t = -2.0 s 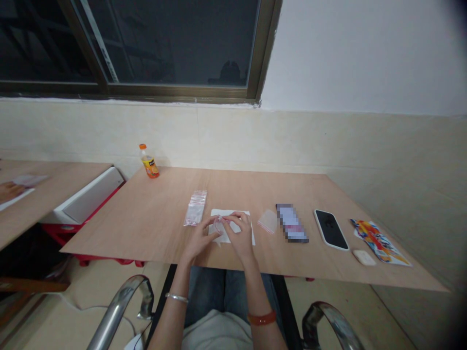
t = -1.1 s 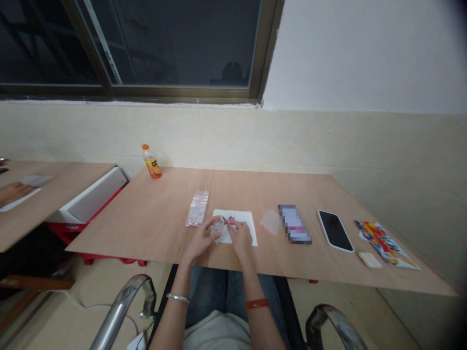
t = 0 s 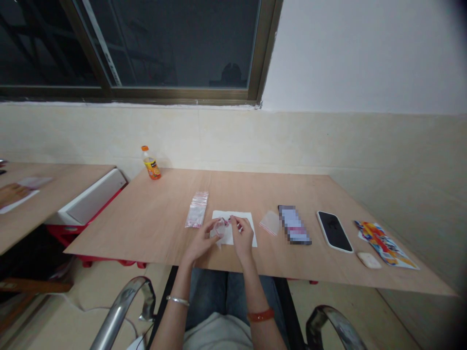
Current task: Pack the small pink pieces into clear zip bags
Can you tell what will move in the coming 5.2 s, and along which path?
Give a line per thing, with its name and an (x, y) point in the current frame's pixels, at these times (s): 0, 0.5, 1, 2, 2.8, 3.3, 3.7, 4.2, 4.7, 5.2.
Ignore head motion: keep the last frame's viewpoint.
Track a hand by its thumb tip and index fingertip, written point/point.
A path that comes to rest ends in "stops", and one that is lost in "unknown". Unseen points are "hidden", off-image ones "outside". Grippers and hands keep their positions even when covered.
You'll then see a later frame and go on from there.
right hand: (234, 219)/(230, 219) (228, 230)/(225, 225) (228, 229)/(225, 228) (234, 225)/(232, 221) (232, 225)/(230, 225) (227, 222)/(225, 220) (235, 224)/(234, 220) (234, 223)/(232, 221) (241, 222)/(239, 222) (227, 222)/(225, 220)

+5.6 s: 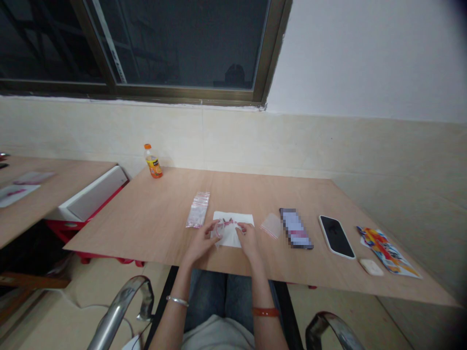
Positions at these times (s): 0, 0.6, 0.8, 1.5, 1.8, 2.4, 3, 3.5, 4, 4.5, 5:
left hand: (221, 237)/(220, 222) (221, 237)/(219, 222) (220, 237)/(219, 222) (222, 237)/(221, 222) (220, 237)/(219, 222) (220, 233)/(217, 220) (220, 234)/(219, 230) (219, 234)/(219, 236) (222, 234)/(219, 237) (223, 239)/(219, 240) (222, 242)/(217, 241)
right hand: (238, 228)/(236, 224) (236, 227)/(233, 226) (236, 228)/(234, 228) (226, 224)/(225, 219) (235, 223)/(233, 220) (225, 245)/(221, 230) (230, 230)/(228, 220) (227, 233)/(227, 221) (224, 239)/(224, 226) (224, 242)/(226, 225) (224, 238)/(226, 231)

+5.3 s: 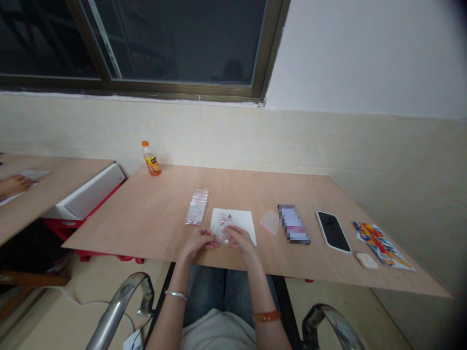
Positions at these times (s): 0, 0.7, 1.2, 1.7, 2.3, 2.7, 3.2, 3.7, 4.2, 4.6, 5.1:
clear zip bag: (222, 230) (223, 232) (223, 231) (224, 228) (222, 230) (213, 228) (212, 229) (218, 230) (224, 231) (229, 230) (230, 229)
left hand: (220, 238)/(213, 237) (225, 229)/(226, 227) (226, 230)/(228, 226) (224, 226)/(225, 223) (220, 224)/(221, 222) (213, 222)/(214, 221) (213, 223)/(212, 222) unknown
right hand: (225, 229)/(224, 228) (225, 229)/(222, 227) (225, 228)/(224, 227) (228, 224)/(226, 223) (223, 226)/(220, 225) (229, 220)/(227, 219) (222, 224)/(224, 222) (220, 218)/(223, 217) (232, 220)/(228, 220) (240, 217)/(236, 217) (237, 219)/(235, 219)

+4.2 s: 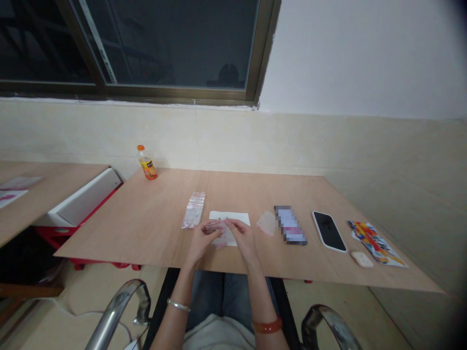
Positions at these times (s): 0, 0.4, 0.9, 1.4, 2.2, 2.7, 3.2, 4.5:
clear zip bag: (220, 234) (225, 233) (226, 232) (226, 234) (210, 242) (188, 220) (191, 221) (195, 215)
left hand: (224, 231)/(223, 223) (222, 227)/(222, 222) (219, 222)/(220, 222) (224, 226)/(226, 228) (206, 225)/(209, 225) (187, 210)/(183, 206) (196, 228)/(186, 218) (201, 207)/(199, 200)
right hand: (228, 223)/(224, 223) (236, 219)/(232, 220) (233, 222)/(231, 221) (230, 225)/(226, 226) (219, 225)/(214, 225) (196, 212)/(194, 214) (201, 212)/(199, 211) (267, 229)/(265, 227)

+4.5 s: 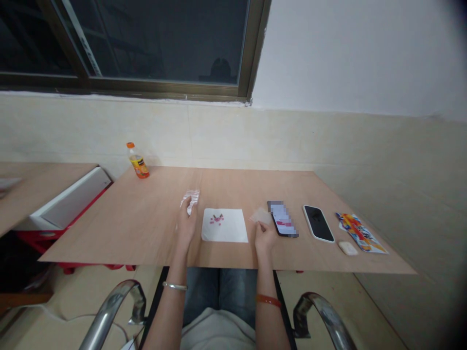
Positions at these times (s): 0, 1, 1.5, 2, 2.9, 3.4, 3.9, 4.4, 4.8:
clear zip bag: (260, 218) (221, 226) (206, 220) (204, 220) (202, 220) (203, 222) (202, 222) (208, 224) (204, 223)
left hand: (195, 205)/(193, 198) (227, 232)/(225, 211) (213, 224)/(207, 213) (210, 225)/(204, 213) (208, 226)/(202, 211) (207, 226)/(200, 212) (207, 228)/(202, 215) (211, 230)/(208, 215) (207, 228)/(204, 214)
right hand: (260, 224)/(258, 222) (224, 222)/(223, 218) (226, 217)/(224, 216) (220, 228)/(219, 227) (212, 223)/(212, 220) (217, 222)/(215, 221) (221, 227)/(219, 227) (222, 217)/(220, 215) (225, 221)/(224, 218)

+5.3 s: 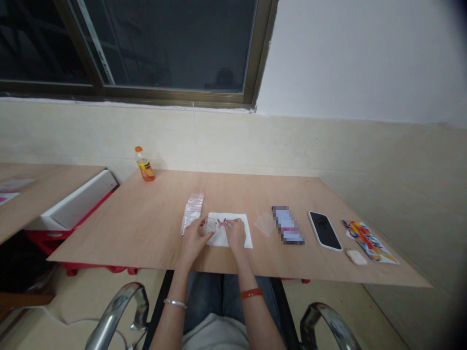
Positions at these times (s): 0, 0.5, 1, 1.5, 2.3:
right hand: (228, 225)/(226, 222) (230, 224)/(228, 224) (219, 220)/(218, 219) (221, 229)/(218, 224) (233, 221)/(232, 222)

